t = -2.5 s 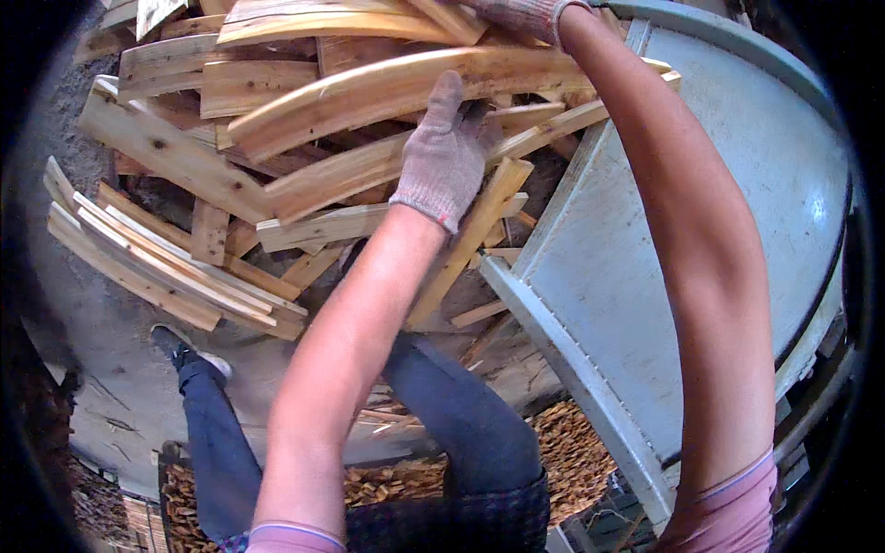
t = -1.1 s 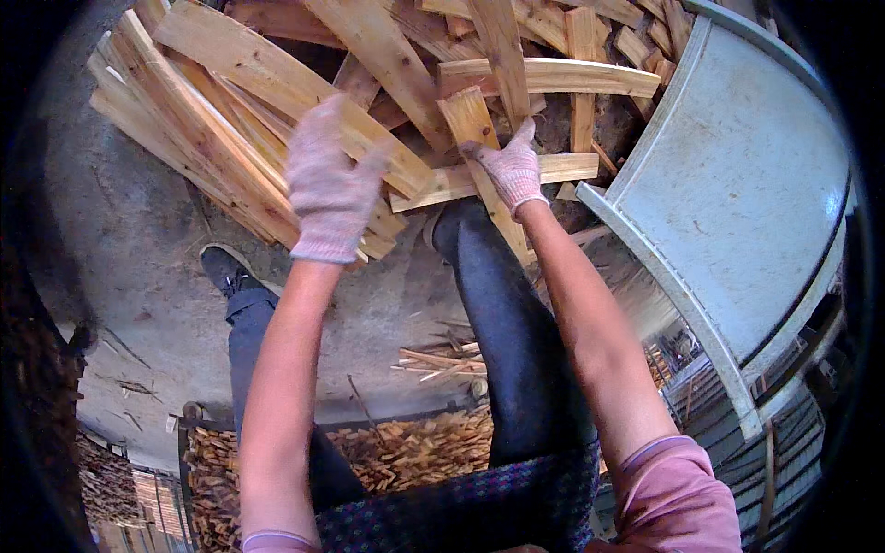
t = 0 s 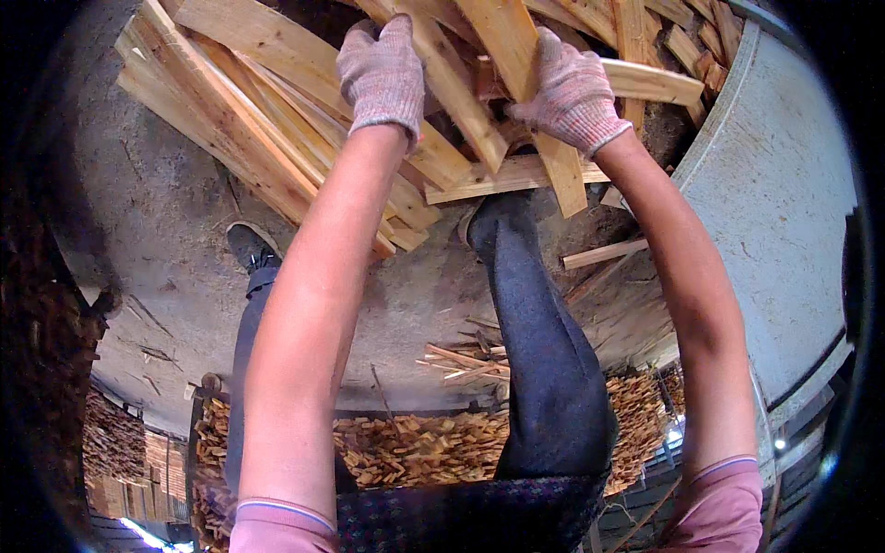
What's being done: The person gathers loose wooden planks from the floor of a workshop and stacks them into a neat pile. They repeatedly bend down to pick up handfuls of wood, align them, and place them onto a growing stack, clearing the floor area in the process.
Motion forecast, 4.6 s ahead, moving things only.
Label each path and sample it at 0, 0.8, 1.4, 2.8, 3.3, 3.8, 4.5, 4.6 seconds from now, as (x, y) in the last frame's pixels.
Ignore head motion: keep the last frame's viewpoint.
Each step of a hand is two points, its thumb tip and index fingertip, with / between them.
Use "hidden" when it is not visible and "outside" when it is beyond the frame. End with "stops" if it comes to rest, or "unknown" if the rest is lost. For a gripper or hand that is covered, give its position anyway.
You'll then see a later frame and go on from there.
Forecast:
bundle of wooden planks: (249, 138) (261, 154) (276, 142) (287, 152) (301, 144) (279, 161) (279, 203) (280, 210)
wide yellowish wooden plank: (519, 69) (208, 137) (218, 131) hidden hidden hidden hidden hidden
long wooden plank: (429, 55) (254, 174) (254, 174) hidden hidden hidden hidden hidden
wide knotted wooden plank: (304, 62) (304, 62) (366, 88) hidden hidden hidden hidden hidden
left hand: (397, 19)/(392, 31) (196, 160)/(228, 149) (203, 165)/(232, 153) (199, 191)/(190, 180) (202, 176)/(231, 156) (211, 197)/(237, 175) (196, 221)/(221, 194) (192, 231)/(219, 203)
right hand: (517, 102)/(539, 37) (281, 103)/(341, 49) (435, 76)/(455, 67) (322, 61)/(371, 16) (312, 49)/(321, 61) (302, 79)/(297, 109) (272, 125)/(286, 152) (276, 136)/(290, 163)

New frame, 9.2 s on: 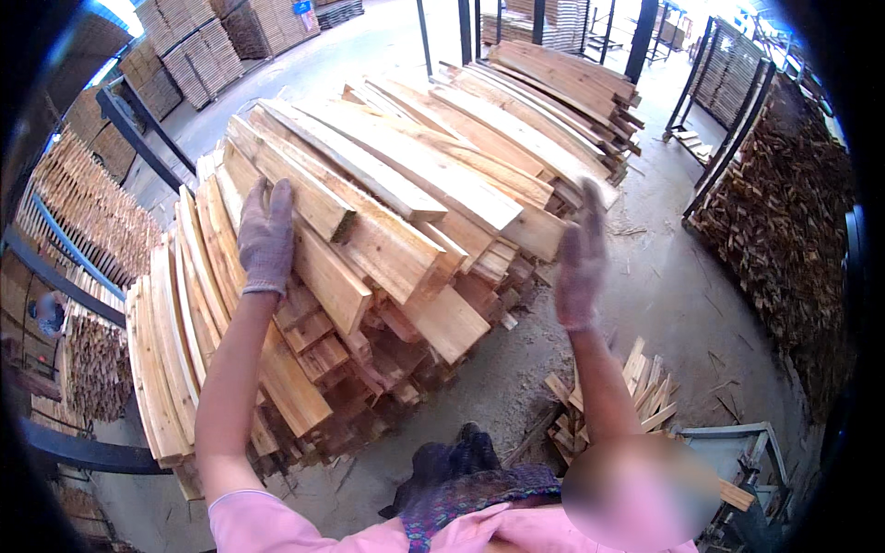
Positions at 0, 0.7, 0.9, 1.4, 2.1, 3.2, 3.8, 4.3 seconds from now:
bundle of wooden planks: hidden hidden hidden hidden (620, 455) (556, 512) (602, 480) (607, 451)
left hand: (285, 189)/(260, 188) (277, 215)/(262, 184) (309, 282)/(289, 243) (499, 481)/(499, 460) (531, 493)/(539, 470) (546, 521)/(536, 520) (593, 487)/(585, 476) (610, 439)/(613, 420)
right hand: (571, 225)/(586, 185) (520, 414)/(533, 402) (556, 532)/(563, 534) outside (637, 483)/(648, 466) (556, 512)/(547, 510) (600, 487)/(591, 479) (614, 457)/(596, 450)

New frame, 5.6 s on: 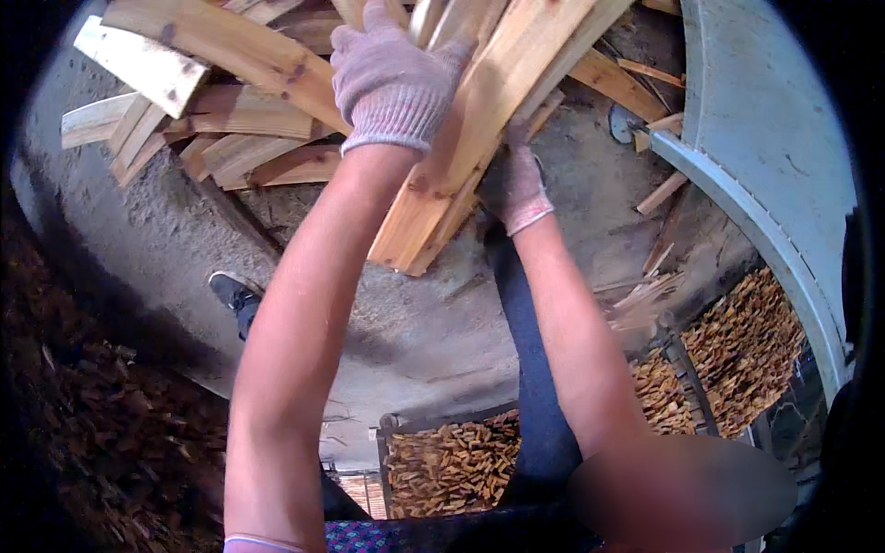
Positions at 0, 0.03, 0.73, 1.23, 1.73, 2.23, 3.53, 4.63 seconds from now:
bundle of wooden planks: (491, 104) (495, 104) (515, 120) (596, 348) (511, 504) (453, 466) (415, 377) (473, 441)
left hand: (462, 43)/(375, 25) (467, 43)/(378, 24) (490, 43)/(462, 49) (604, 335)/(527, 307) (477, 521)/(461, 504) (419, 459)/(422, 444) (309, 356)/(351, 335) (461, 485)/(455, 440)
right hand: (525, 118)/(480, 113) (527, 116)/(477, 111) (579, 106)/(529, 104) (645, 353)/(584, 334) (552, 525)/(547, 496) (463, 483)/(465, 462) (434, 335)/(422, 335) (515, 435)/(513, 413)

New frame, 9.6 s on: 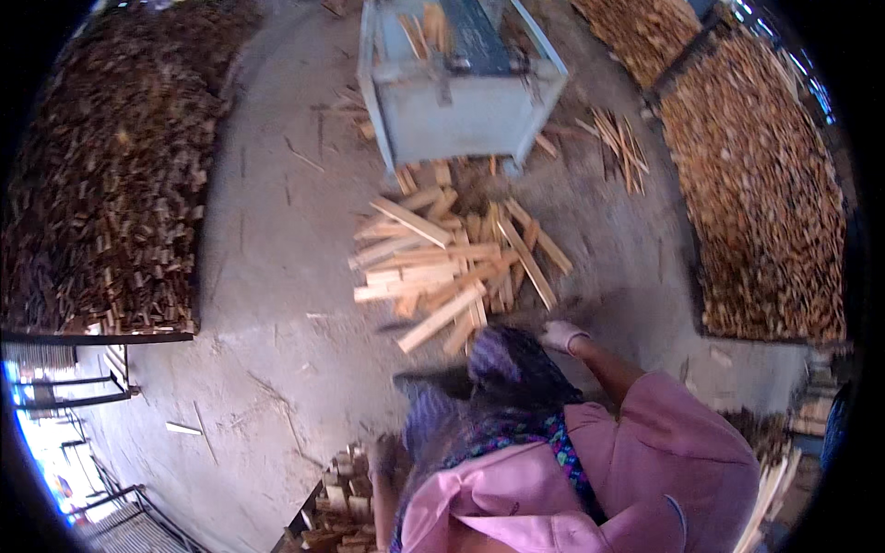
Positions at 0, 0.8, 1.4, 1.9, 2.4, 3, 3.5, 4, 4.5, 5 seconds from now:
bundle of wooden planks: (415, 274) (415, 274) (415, 274) (415, 274) (410, 274) (407, 274) (407, 285) (401, 286) (402, 288) (391, 266)
left hand: (392, 441)/(389, 441) (273, 323)/(273, 319) (302, 266)/(304, 255) (379, 228)/(391, 204) (394, 225)/(393, 215) (404, 230)/(401, 231) (399, 276)/(404, 260) (397, 256)/(394, 256) (408, 259)/(403, 262) (396, 234)/(397, 243)
right hand: (539, 340)/(543, 333) (490, 414)/(493, 414) (405, 359)/(423, 367) (422, 329)/(434, 338) (451, 283)/(466, 299) (447, 300)/(453, 294) (406, 303)/(412, 313) (415, 304)/(426, 303) (419, 293)/(425, 293) (408, 271)/(407, 270)

